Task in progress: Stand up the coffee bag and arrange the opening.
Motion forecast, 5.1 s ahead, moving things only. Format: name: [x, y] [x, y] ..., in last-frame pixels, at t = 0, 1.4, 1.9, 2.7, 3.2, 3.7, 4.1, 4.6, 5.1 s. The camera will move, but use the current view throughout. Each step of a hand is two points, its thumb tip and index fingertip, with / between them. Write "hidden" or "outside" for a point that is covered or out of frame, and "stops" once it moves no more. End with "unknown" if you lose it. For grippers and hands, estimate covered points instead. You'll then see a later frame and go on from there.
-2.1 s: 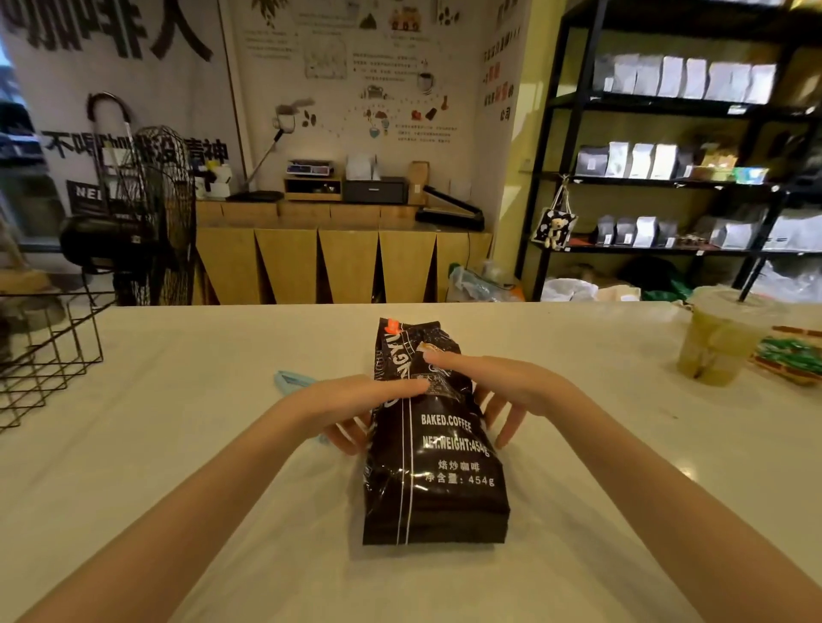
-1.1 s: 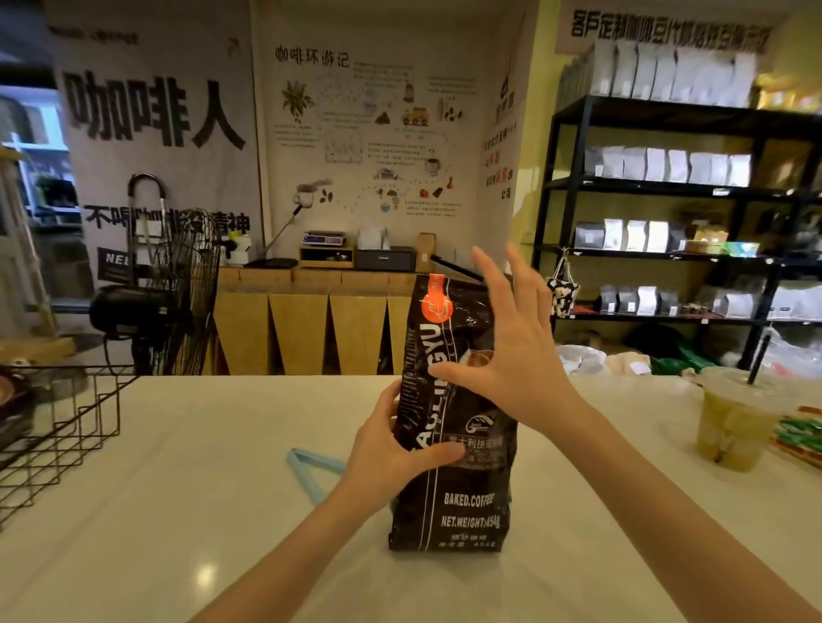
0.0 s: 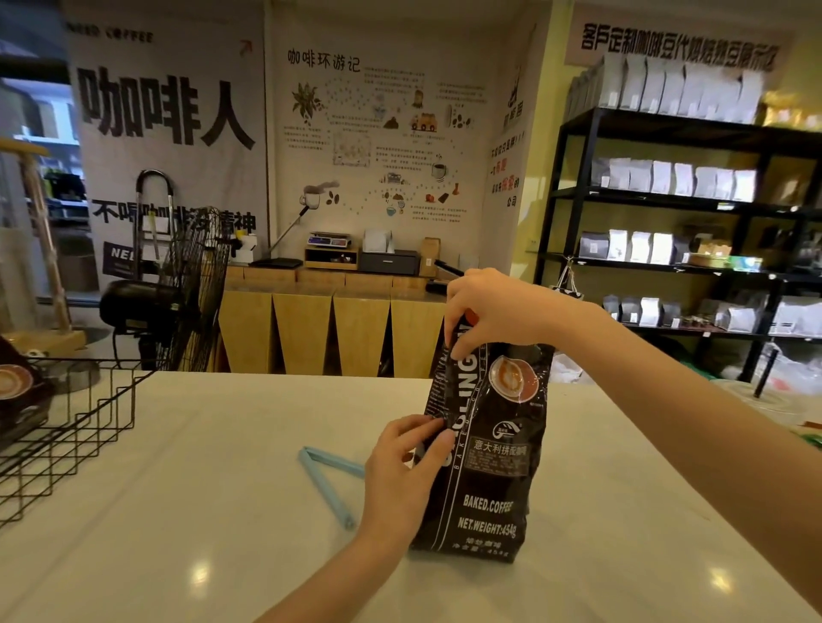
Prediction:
dark brown coffee bag: [488, 430] [484, 434] [485, 450] [489, 440] [461, 432] [457, 432] [448, 432] [441, 434] [438, 434]
left hand: [452, 430]/[451, 415] [443, 410]/[445, 389] [442, 415]/[455, 410] [480, 402]/[474, 391] [449, 393]/[440, 376] [460, 368]/[446, 359] [476, 321]/[413, 272] [505, 269]/[476, 275] [504, 258]/[474, 269]
right hand: [442, 352]/[441, 341] [433, 330]/[449, 324] [425, 335]/[439, 332] [405, 290]/[446, 316] [508, 296]/[531, 271] [455, 404]/[459, 389] [449, 405]/[451, 387] [460, 442]/[454, 410] [461, 449]/[453, 455]

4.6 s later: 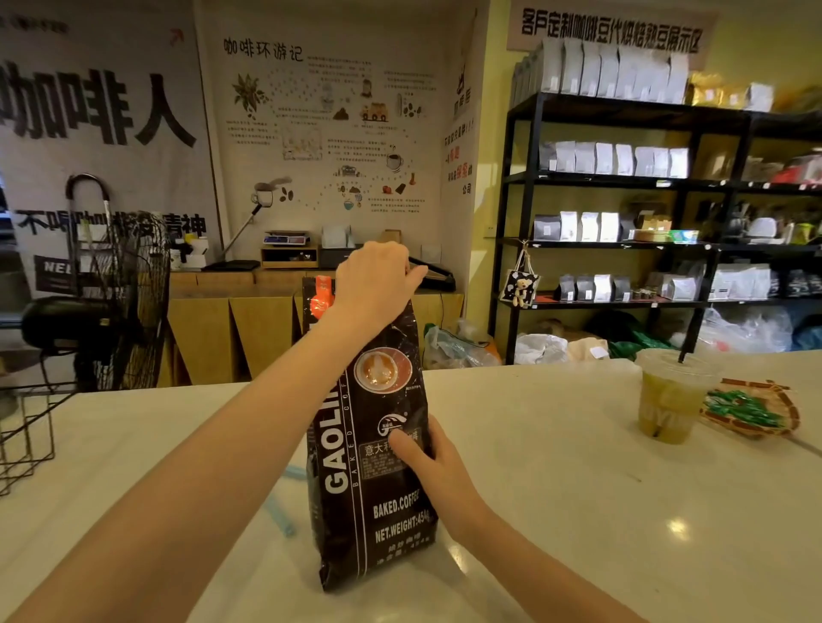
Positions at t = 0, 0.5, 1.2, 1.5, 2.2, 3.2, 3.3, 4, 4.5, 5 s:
dark brown coffee bag: [371, 430] [367, 431] [361, 428] [356, 434] [349, 434] [351, 431] [350, 430] [355, 433] [365, 439] [366, 434]
left hand: [428, 258]/[403, 266] [426, 248]/[399, 260] [437, 237]/[413, 266] [428, 240]/[408, 277] [443, 240]/[414, 276] [430, 232]/[406, 263] [401, 228]/[387, 242] [342, 384]/[338, 368] [331, 338]/[346, 352] [326, 343]/[338, 325]
right hand: [386, 437]/[388, 404] [392, 444]/[386, 450] [399, 389]/[384, 375] [405, 397]/[379, 390] [392, 400]/[371, 403] [363, 396]/[360, 374] [356, 405]/[360, 373] [362, 393]/[366, 366] [380, 356]/[379, 350] [389, 347]/[379, 329]

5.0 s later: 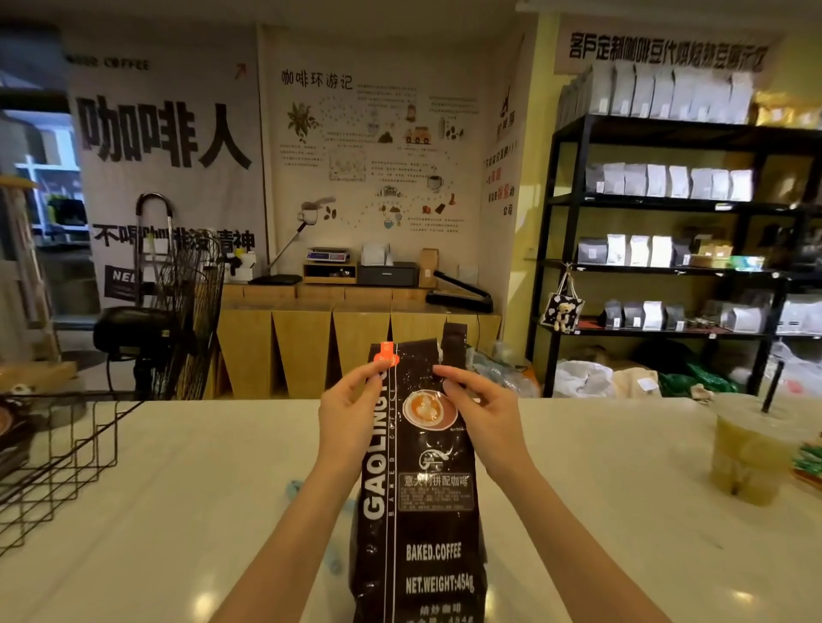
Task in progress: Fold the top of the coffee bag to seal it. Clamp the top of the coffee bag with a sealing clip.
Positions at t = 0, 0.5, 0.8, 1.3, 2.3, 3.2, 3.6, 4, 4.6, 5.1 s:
dark brown coffee bag: [419, 473] [420, 490] [420, 497] [421, 501] [424, 502] [422, 506] [423, 510] stops
light blue sealing clip: [334, 529] [334, 529] [334, 529] [334, 529] [334, 529] [334, 529] [334, 529] [321, 518] [362, 400] [423, 416]
left hand: [380, 374]/[394, 356] [406, 386]/[406, 370] [402, 383]/[399, 382] [395, 383]/[390, 391] [393, 382]/[405, 387] [388, 378]/[402, 387] [287, 468]/[318, 467] [297, 510]/[309, 499] [327, 398]/[336, 389] [384, 393]/[382, 369]
right hand: [445, 381]/[435, 362] [444, 396]/[443, 364] [442, 394]/[442, 383] [442, 381]/[436, 380] [449, 376]/[440, 390] [450, 378]/[443, 391] [446, 391]/[442, 392] [447, 389]/[445, 389] [451, 390]/[448, 389] [450, 392]/[448, 381]

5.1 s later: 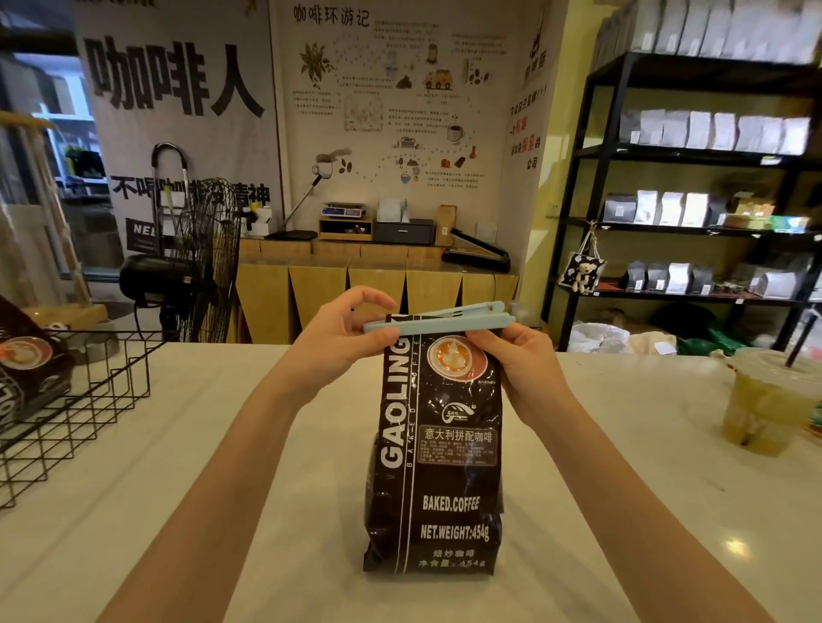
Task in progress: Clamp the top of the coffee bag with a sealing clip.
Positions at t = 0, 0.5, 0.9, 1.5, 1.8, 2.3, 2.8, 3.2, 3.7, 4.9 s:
dark brown coffee bag: [437, 442] [438, 449] [438, 447] [437, 448] [436, 449] [435, 452] [434, 451] [431, 460] [429, 456] [378, 375]
light blue sealing clip: [441, 321] [446, 336] [449, 332] [454, 331] [460, 333] [463, 331] [462, 334] [470, 335] [458, 334] [388, 267]
left hand: [400, 329]/[398, 306] [404, 334]/[415, 295] [410, 331]/[420, 303] [405, 332]/[418, 304] [428, 323]/[429, 281] [491, 328]/[487, 310] [491, 334]/[491, 320] [493, 338]/[495, 320] [489, 331]/[484, 316] [379, 349]/[345, 314]
right hand: [465, 331]/[463, 320] [477, 322]/[460, 323] [496, 307]/[484, 279] [491, 337]/[489, 333] [489, 339]/[487, 330] [495, 338]/[485, 327] [502, 338]/[490, 324] [502, 341]/[490, 338] [492, 339]/[477, 331] [398, 370]/[395, 353]

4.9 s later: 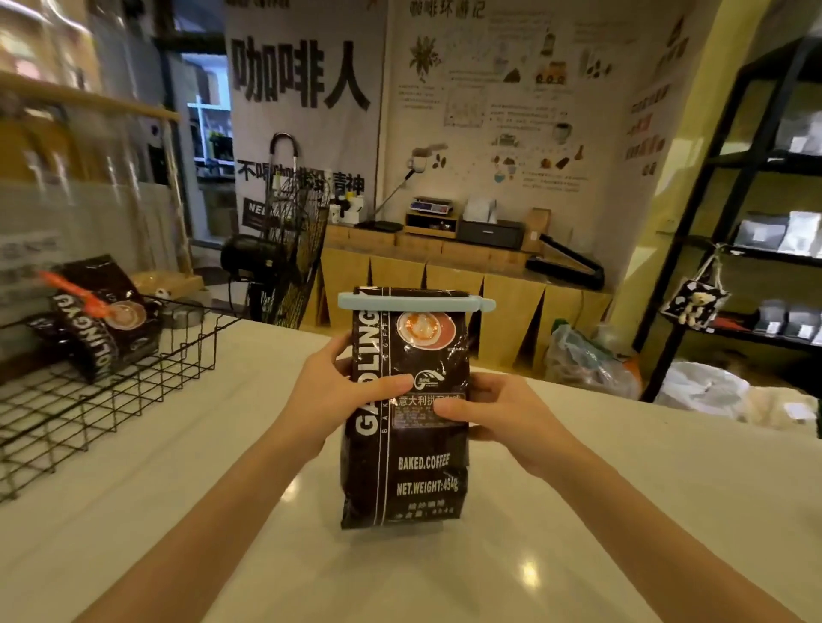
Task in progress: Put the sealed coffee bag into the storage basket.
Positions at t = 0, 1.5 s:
dark brown coffee bag: [407, 406] outside
light blue sealing clip: [416, 303] outside
left hand: [412, 378]/[382, 334] outside
right hand: [430, 404]/[434, 382] outside

